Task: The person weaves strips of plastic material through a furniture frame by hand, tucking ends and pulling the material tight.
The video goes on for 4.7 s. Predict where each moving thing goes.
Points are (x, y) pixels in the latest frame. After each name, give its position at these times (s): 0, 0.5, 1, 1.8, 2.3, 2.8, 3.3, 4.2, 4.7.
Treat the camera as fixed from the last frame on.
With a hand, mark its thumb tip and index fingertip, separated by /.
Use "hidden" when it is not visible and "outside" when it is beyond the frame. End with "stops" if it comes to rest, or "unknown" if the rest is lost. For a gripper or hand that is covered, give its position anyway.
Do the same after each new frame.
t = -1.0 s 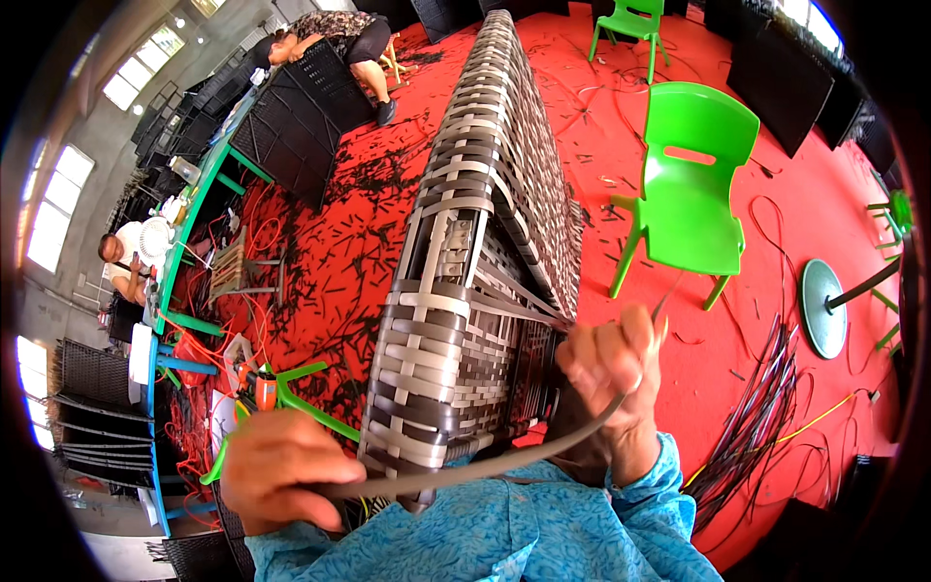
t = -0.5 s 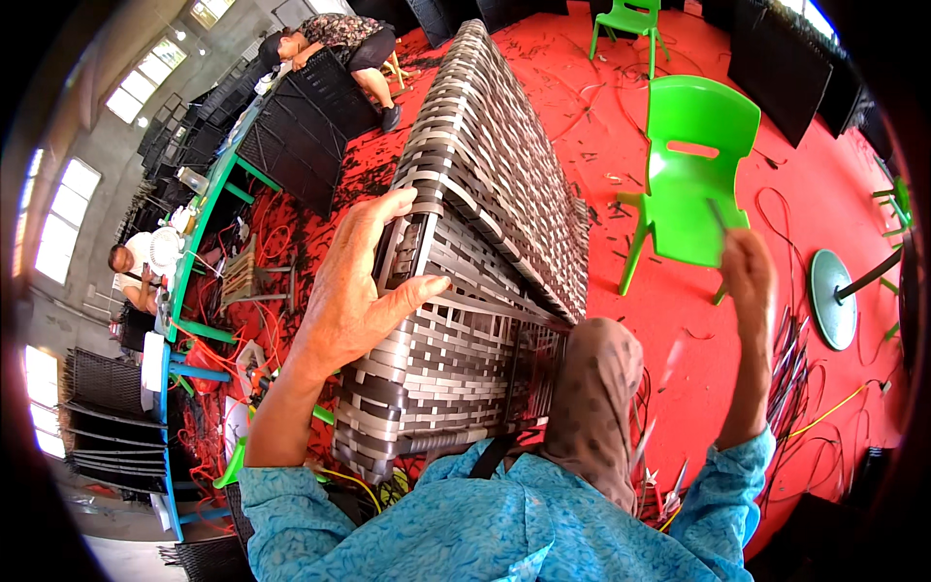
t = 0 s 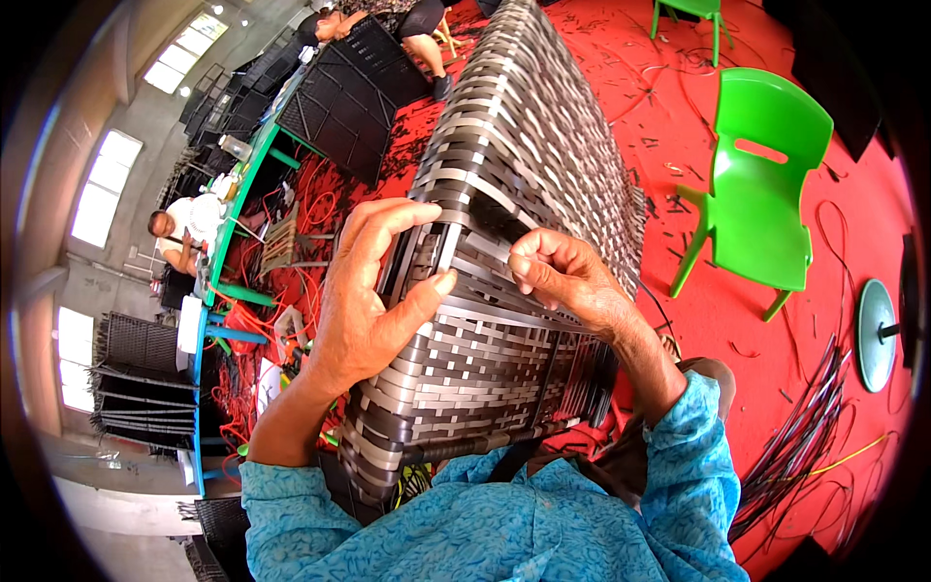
gray-brown plastic weaving strip: (506, 256) (478, 250) (466, 247) (486, 246) (477, 251) (472, 246) (465, 245) (456, 223) (473, 235)
left hand: (446, 277)/(430, 206) (445, 285)/(429, 215) (445, 281)/(426, 214) (421, 269)/(424, 219) (426, 270)/(425, 220) (417, 262)/(415, 225) (423, 257)/(423, 225) (425, 227)/(422, 218) (419, 235)/(422, 218)
right hand: (515, 256)/(510, 264) (491, 250)/(481, 254) (479, 245)/(466, 250) (504, 247)/(500, 258) (495, 253)/(494, 263) (488, 245)/(473, 247) (473, 239)/(457, 244) (479, 239)/(468, 242) (499, 237)/(490, 240)

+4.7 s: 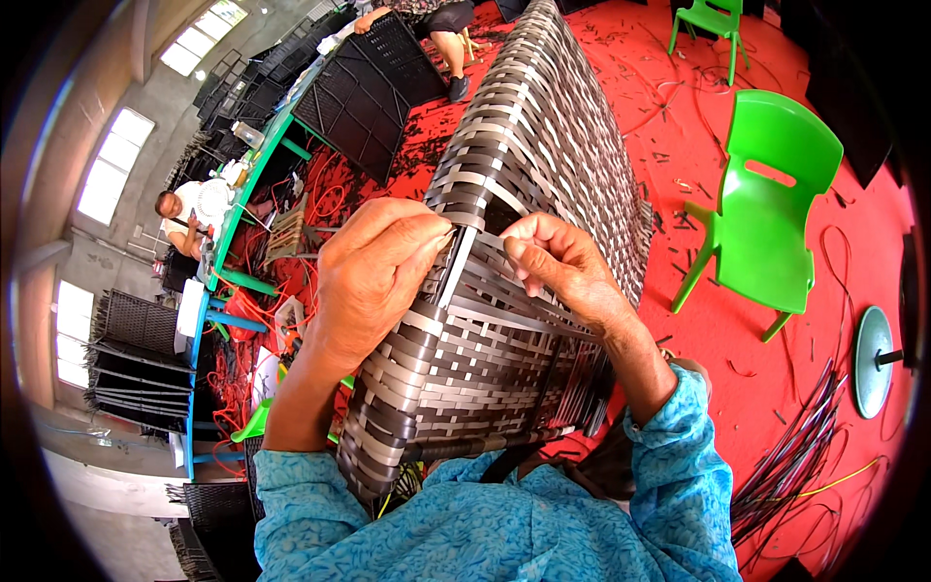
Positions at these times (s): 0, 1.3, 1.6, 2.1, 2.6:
gray-brown plastic weaving strip: (487, 239) (474, 231) (476, 220) (466, 220) (484, 216)
left hand: (434, 235)/(439, 218) (420, 267)/(447, 228) (422, 263)/(465, 227) (427, 222)/(426, 184) (450, 200)/(447, 177)
right hand: (512, 243)/(502, 245) (496, 252)/(482, 240) (478, 229)/(469, 244) (484, 230)/(479, 251) (501, 224)/(495, 243)

